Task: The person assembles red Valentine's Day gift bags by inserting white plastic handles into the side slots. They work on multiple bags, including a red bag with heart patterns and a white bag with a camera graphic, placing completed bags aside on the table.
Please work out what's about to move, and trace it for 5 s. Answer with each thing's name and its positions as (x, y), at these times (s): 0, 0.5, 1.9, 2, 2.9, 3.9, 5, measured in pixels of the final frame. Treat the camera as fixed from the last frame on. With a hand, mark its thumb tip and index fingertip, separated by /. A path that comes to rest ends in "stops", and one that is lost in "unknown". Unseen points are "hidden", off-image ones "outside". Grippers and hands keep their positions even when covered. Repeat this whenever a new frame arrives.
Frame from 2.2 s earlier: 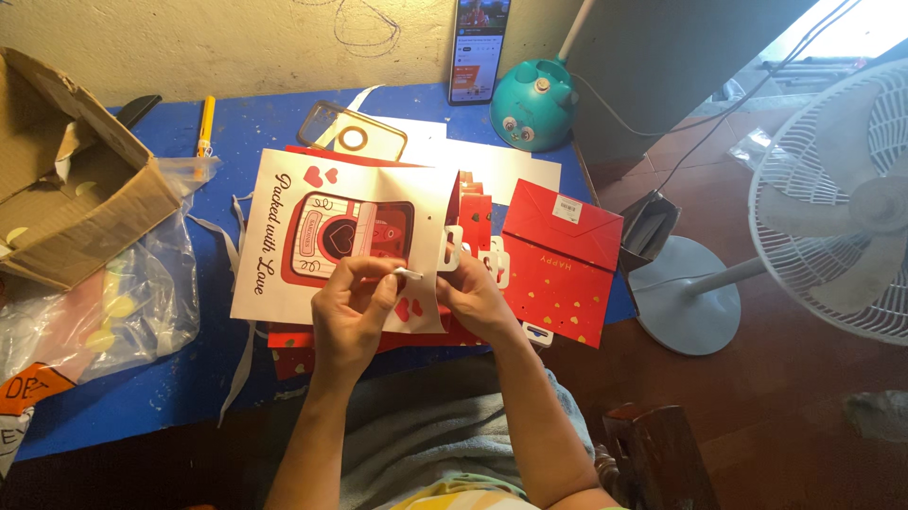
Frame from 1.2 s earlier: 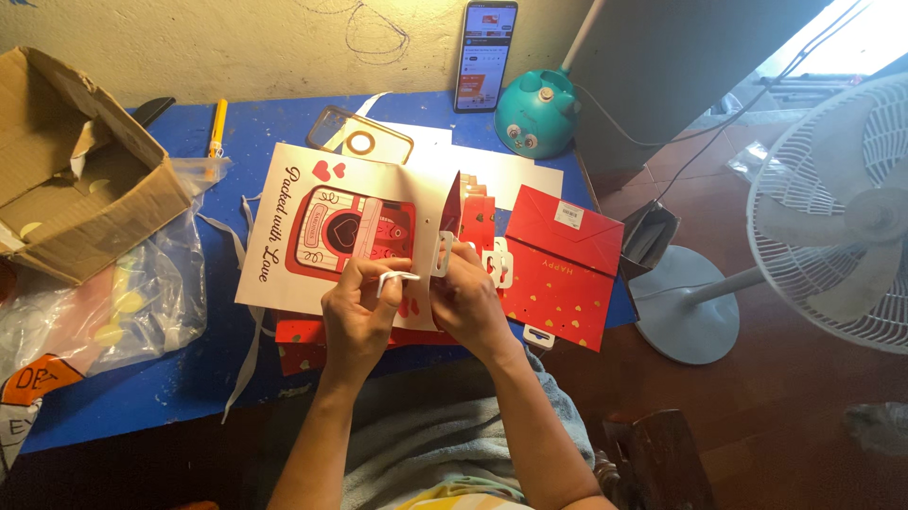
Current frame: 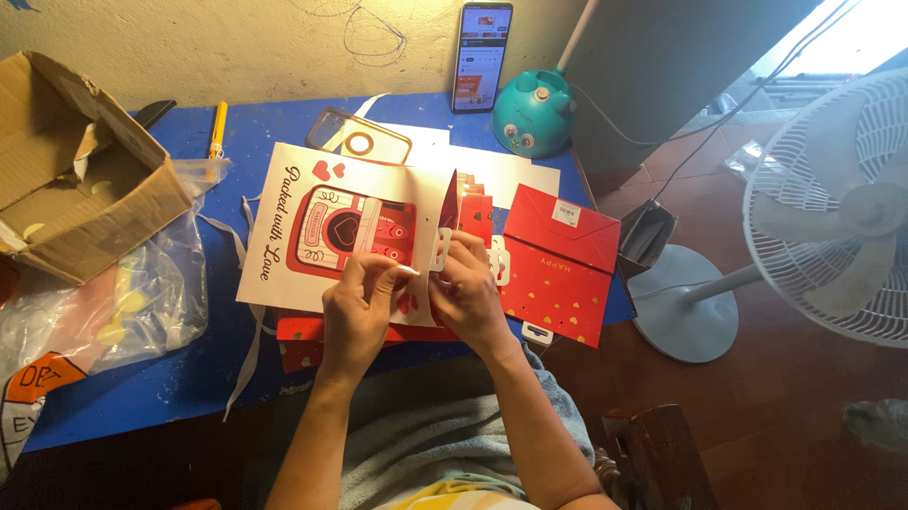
white ribbon handle: (406, 271) (415, 276) (413, 286) (415, 285) (414, 283) (419, 294) (395, 294)
left hand: (399, 267)/(396, 265) (420, 280)/(416, 269) (419, 286)/(414, 281) (415, 284)/(410, 280) (413, 284)/(410, 280) (418, 294)/(411, 289) (412, 290)/(408, 283)
right hand: (428, 277)/(420, 261) (429, 281)/(426, 273) (434, 295)/(427, 279) (432, 294)/(428, 280) (426, 291)/(423, 277) (491, 89)/(514, 41) (509, 100)/(523, 65)

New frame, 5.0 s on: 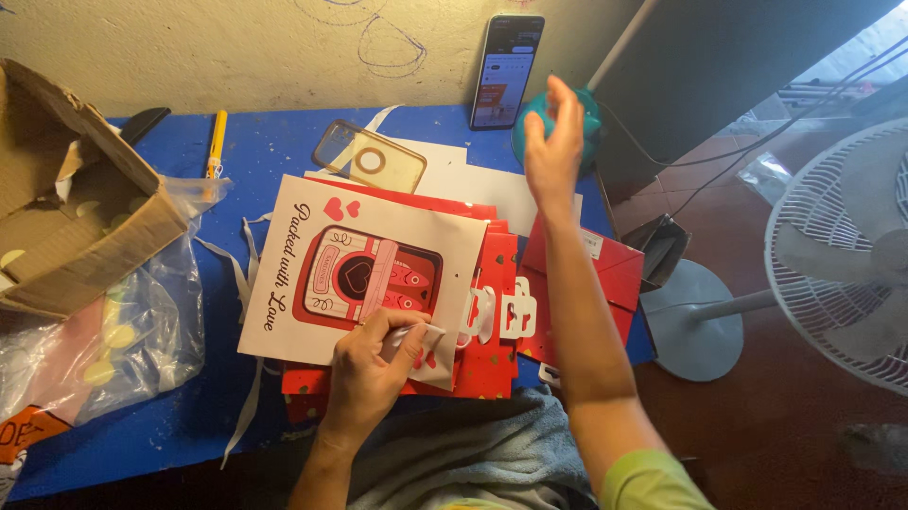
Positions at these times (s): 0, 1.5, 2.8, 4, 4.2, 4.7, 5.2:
white ribbon handle: (404, 331) (392, 324) (365, 321) (358, 324) (366, 323) (376, 337) (397, 346)
left hand: (423, 328)/(418, 319) (424, 330)/(410, 305) (384, 313)/(387, 311) (394, 313)/(387, 312) (415, 326)/(397, 289) (422, 325)/(417, 322) (437, 335)/(427, 317)
right hand: (530, 117)/(548, 80) (445, 336)/(441, 327) (441, 342)/(448, 343) (442, 339)/(440, 336) (447, 337)/(451, 333) (448, 341)/(443, 332) (449, 341)/(443, 329)

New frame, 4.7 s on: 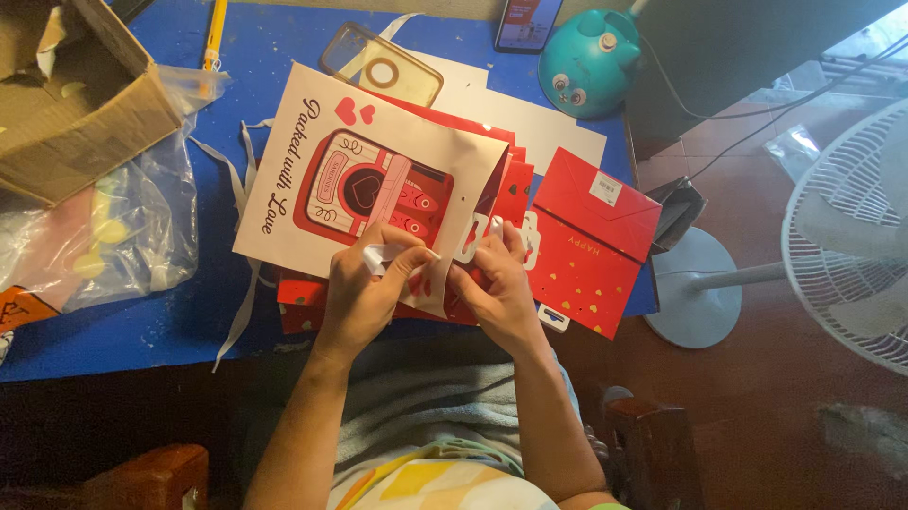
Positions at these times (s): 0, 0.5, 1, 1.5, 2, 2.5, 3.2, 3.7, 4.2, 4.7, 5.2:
white "Packed with Love" gift bag: (369, 191) (369, 192) (367, 192) (367, 192) (368, 191) (390, 187) (406, 195) (406, 195) (386, 189) (424, 76) (410, 26)
white ribbon handle: (376, 258) (398, 268) (401, 260) (397, 261) (395, 266) (410, 275) (221, 306) (184, 249) (179, 256) stops
left hand: (425, 251)/(420, 248) (439, 263)/(431, 243) (436, 265)/(428, 240) (418, 254)/(420, 248) (421, 253)/(418, 251) (445, 266)/(448, 254) (305, 246)/(305, 238) (231, 278)/(209, 261) (302, 209)/(259, 163) (329, 162)/(307, 138) (299, 142)/(285, 96)
right hand: (449, 272)/(445, 264) (450, 273)/(445, 260) (448, 273)/(447, 264) (450, 271)/(449, 265) (448, 272)/(450, 268) (471, 261)/(477, 266) (336, 225)/(325, 218) (273, 118)/(256, 96) (545, 210)/(544, 189) (566, 150)/(550, 143) (511, 22)/(500, 18)

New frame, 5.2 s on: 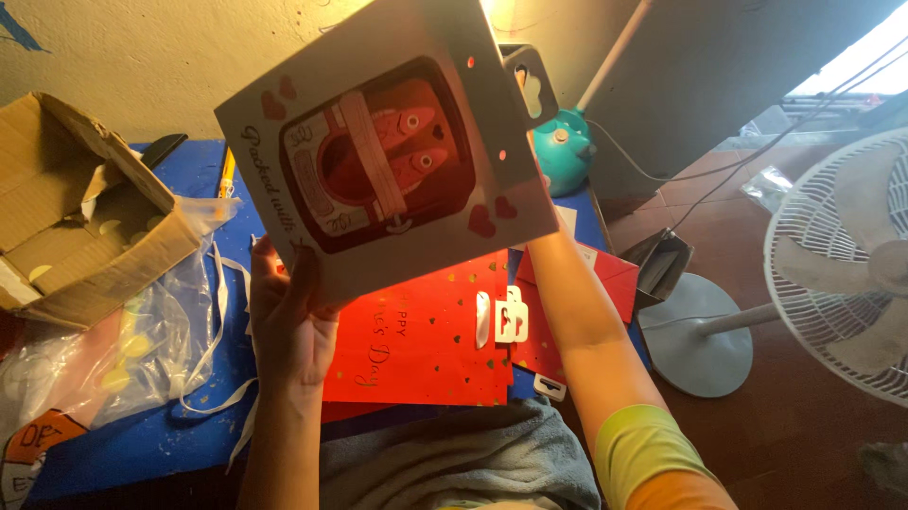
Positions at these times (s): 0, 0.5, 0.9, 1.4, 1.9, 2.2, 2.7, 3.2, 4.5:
white "Packed with Love" gift bag: (390, 153) (378, 181) (369, 182) (396, 255) (387, 292) (393, 294) (399, 294) (381, 298) (379, 300)
left hand: (301, 256)/(289, 217) (301, 270)/(287, 242) (312, 267)/(283, 244) (258, 277)/(282, 257) (432, 300)/(435, 277) (339, 313)/(347, 288) (366, 312)/(366, 285) (350, 325)/(367, 289) (502, 349)/(515, 325)
right hand: (480, 126)/(471, 123) (477, 116)/(456, 110) (502, 147)/(483, 121) (511, 236)/(482, 214) (500, 262)/(491, 225) (494, 273)/(493, 244) (408, 286)/(402, 277) (384, 302)/(385, 297) (545, 118)/(580, 87)

